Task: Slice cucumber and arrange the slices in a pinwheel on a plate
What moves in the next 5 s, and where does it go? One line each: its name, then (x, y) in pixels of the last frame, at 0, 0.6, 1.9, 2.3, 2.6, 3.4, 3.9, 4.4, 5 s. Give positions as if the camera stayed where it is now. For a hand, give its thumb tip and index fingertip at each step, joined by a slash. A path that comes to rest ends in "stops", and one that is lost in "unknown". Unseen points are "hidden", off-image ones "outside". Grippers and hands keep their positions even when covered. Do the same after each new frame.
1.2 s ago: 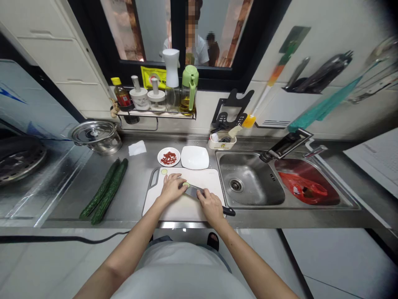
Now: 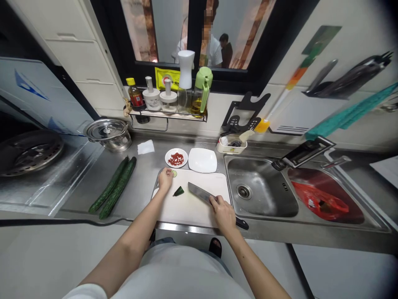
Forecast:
black-handled kitchen knife: (203, 195) (203, 195) (200, 188) (198, 191) (192, 193) (188, 194) stops
left hand: (171, 173)/(171, 171) (173, 173)/(173, 170) (182, 193)/(181, 188) (181, 194)/(182, 190) stops
right hand: (216, 206)/(210, 197) (215, 205)/(210, 197) (207, 198)/(205, 201) (204, 201)/(203, 203) (199, 202)/(198, 201) (197, 204)/(193, 200) (199, 208)/(194, 203) (199, 206)/(194, 201) (196, 204)/(191, 199)

